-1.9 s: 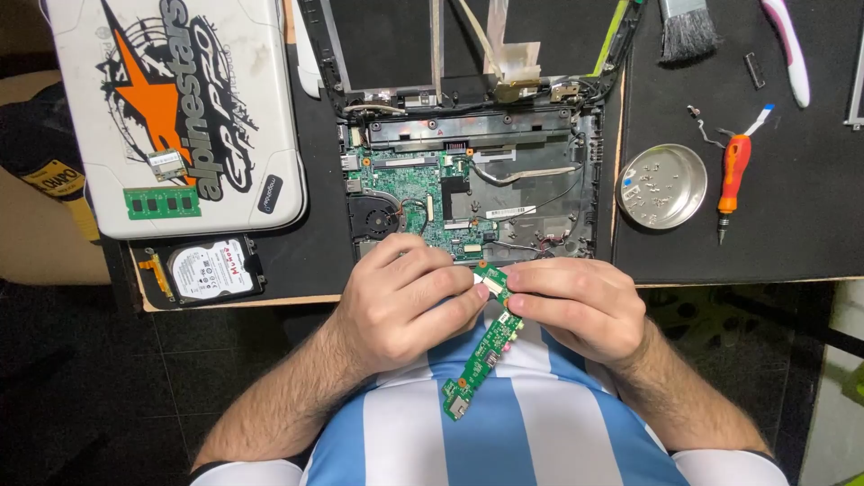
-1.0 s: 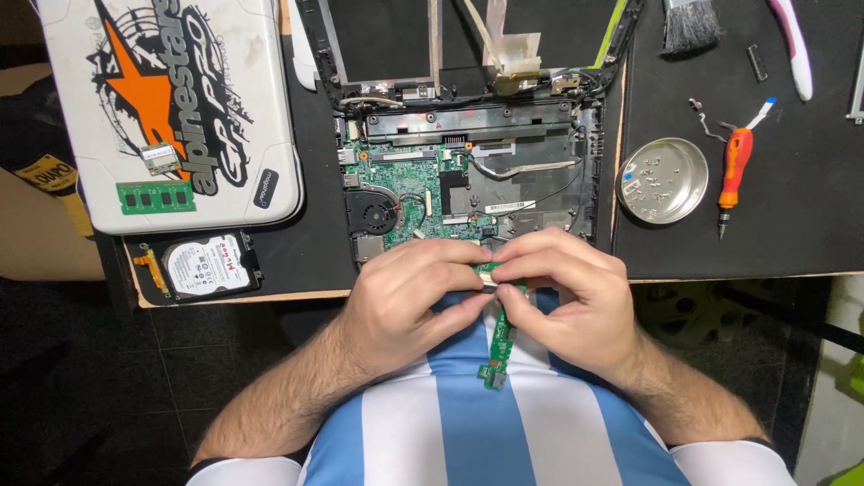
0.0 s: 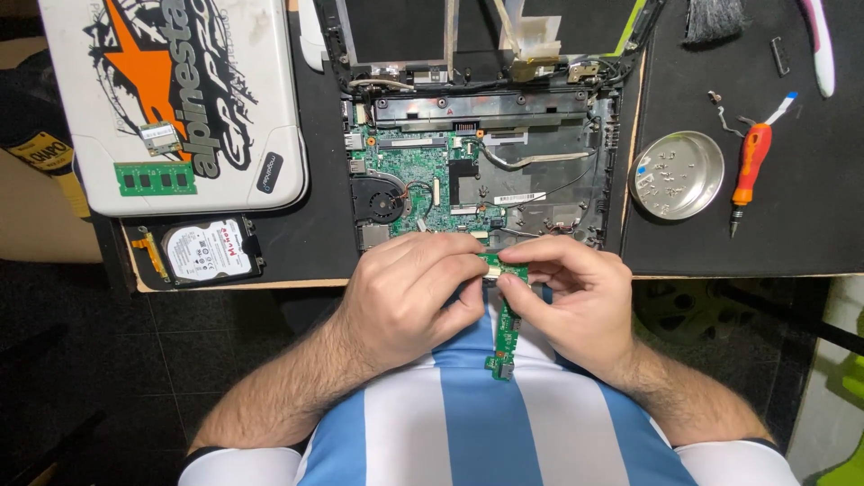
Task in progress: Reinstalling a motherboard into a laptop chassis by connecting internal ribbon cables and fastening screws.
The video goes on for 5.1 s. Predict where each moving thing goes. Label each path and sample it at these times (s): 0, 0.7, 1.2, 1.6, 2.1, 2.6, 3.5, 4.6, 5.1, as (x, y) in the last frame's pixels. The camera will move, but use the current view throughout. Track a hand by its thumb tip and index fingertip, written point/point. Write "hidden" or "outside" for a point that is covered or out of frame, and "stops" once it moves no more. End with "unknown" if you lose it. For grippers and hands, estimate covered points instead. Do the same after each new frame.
narrow green circuit board with ports: (508, 319) (508, 321) (509, 324) (509, 326) (523, 325) (567, 232) (527, 164) (572, 163) (582, 164)
left hand: (488, 268)/(487, 269) (491, 269)/(486, 274) (492, 270)/(488, 273) (494, 274)/(491, 274) (493, 267)/(511, 260) (511, 272)/(517, 257) (511, 235)/(520, 208) (526, 224)/(536, 202) (540, 228)/(548, 204)
right hand: (504, 279)/(508, 256) (504, 281)/(505, 261) (504, 282)/(507, 263) (507, 280)/(507, 262) (510, 264)/(510, 235) (539, 271)/(537, 256) (662, 230)/(673, 202) (566, 241)/(573, 236) (570, 240)/(573, 234)

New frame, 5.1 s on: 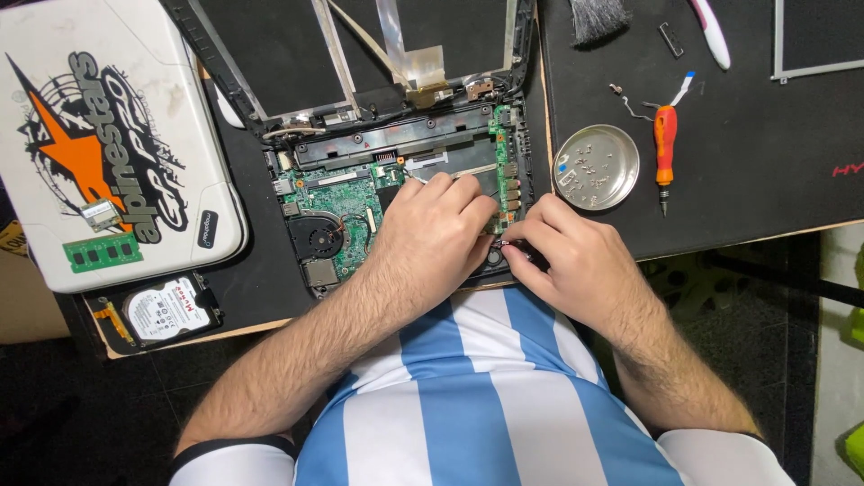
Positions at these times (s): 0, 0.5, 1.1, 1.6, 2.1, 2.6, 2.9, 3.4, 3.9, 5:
left hand: (482, 237)/(483, 214) (488, 237)/(493, 215) (487, 234)/(496, 213) (490, 234)/(501, 208) (494, 233)/(504, 205) (491, 225)/(504, 205) (492, 223)/(507, 206) (497, 220)/(508, 202) (493, 227)/(505, 199) (459, 228)/(468, 210)
right hand: (510, 246)/(512, 239) (511, 247)/(510, 239) (512, 247)/(510, 240) (511, 247)/(511, 240) (513, 245)/(512, 239) (513, 247)/(513, 241) (512, 246)/(514, 243) (512, 247)/(515, 243) (511, 247)/(511, 241) (534, 245)/(527, 228)

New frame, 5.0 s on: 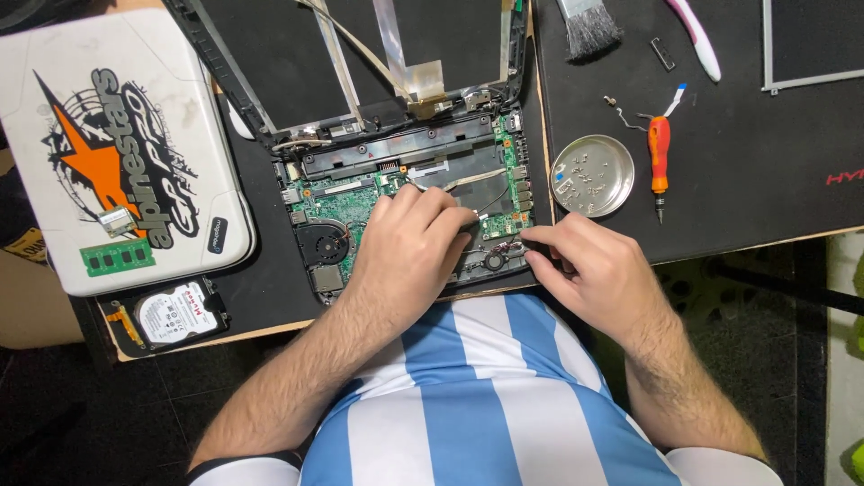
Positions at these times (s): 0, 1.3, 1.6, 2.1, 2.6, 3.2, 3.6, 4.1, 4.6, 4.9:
orange screwdriver: (659, 162) (659, 162) (659, 162) (659, 162) (698, 153) (624, 224) (589, 236) (599, 236) (588, 243) (549, 246)
left hand: (459, 235)/(467, 217) (399, 298)/(388, 301) (389, 305)/(371, 310) (372, 301)/(357, 303) (431, 280)/(420, 281) (461, 245)/(464, 233) (463, 239)/(464, 229) (467, 249)/(462, 253) stops
right hand: (532, 252)/(525, 235) (539, 271)/(534, 262) (528, 277)/(534, 271) (619, 206)/(627, 209) (694, 163)/(697, 162) (602, 236)/(627, 212) (565, 245)/(590, 222) (574, 245)/(600, 222) (567, 249)/(598, 228) (522, 251)/(556, 232)

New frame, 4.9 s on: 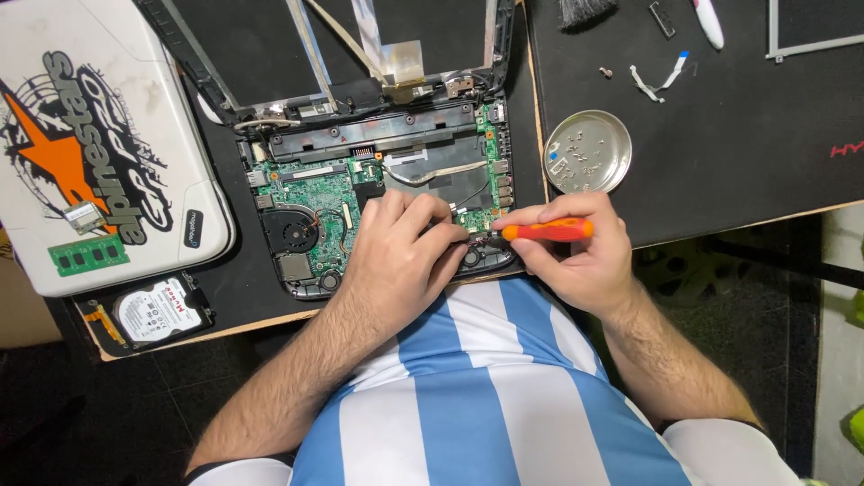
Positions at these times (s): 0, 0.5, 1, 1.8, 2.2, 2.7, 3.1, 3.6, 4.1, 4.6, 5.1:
orange screwdriver: (540, 232) (527, 228) (527, 228) (514, 231) (514, 231) (509, 239) (490, 242) (481, 241) (486, 236) (486, 241) (500, 234)
left hand: (458, 240)/(455, 239) (461, 244)/(455, 247) (461, 244)/(453, 249) (455, 236)/(445, 240) (453, 229)/(451, 233) (456, 249)/(451, 235) (457, 258)/(453, 238) (454, 259)/(446, 240) (456, 264)/(446, 239) stops
right hand: (512, 238)/(548, 218) (498, 235)/(529, 214) (500, 235)/(530, 212) (488, 231)/(515, 213) (486, 232)/(513, 215) (482, 238)/(504, 224) (475, 242)/(482, 224) (478, 246)/(472, 229) (481, 239)/(476, 222) (476, 242)/(478, 228) (478, 233)/(489, 218)

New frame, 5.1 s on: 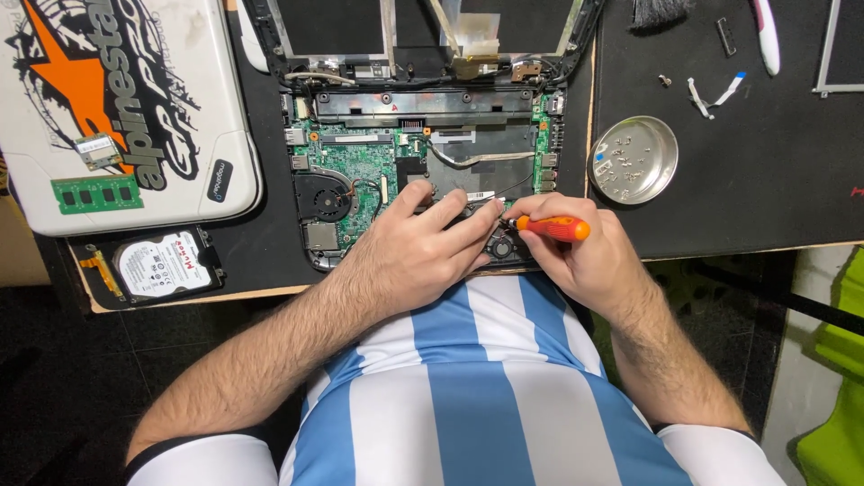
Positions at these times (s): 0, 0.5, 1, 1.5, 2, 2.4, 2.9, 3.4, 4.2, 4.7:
orange screwdriver: (547, 227) (549, 228) (546, 233) (548, 231) (549, 231) (547, 232) (628, 262) (741, 176) (742, 173) (759, 171)
left hand: (493, 254)/(485, 225) (493, 253)/(485, 224) (495, 257)/(484, 223) (500, 264)/(492, 224) (501, 262)/(497, 224) (504, 257)/(499, 225) (502, 255)/(505, 225) stops
right hand: (519, 224)/(535, 210) (520, 228)/(536, 212) (517, 230)/(534, 215) (517, 230)/(532, 213) (517, 229)/(532, 213) (517, 231)/(533, 218) (590, 256)/(610, 248) (722, 166)/(738, 163) (717, 167)/(742, 164) (724, 163)/(748, 157)

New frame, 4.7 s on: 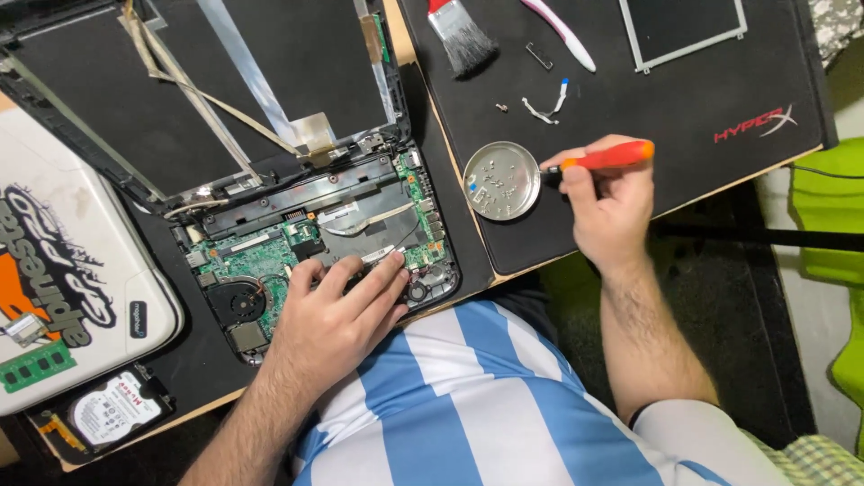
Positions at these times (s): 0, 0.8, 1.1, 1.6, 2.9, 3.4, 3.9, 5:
orange screwdriver: (598, 159) (570, 179) (562, 184) (559, 186) (554, 200) (559, 197) (569, 190) (527, 217)
right hand: (567, 162)/(587, 151) (544, 183)/(562, 171) (535, 189)/(556, 176) (531, 191)/(552, 174) (526, 202)/(539, 191) (529, 199)/(544, 189) (540, 193)/(564, 186) (506, 231)/(523, 209)

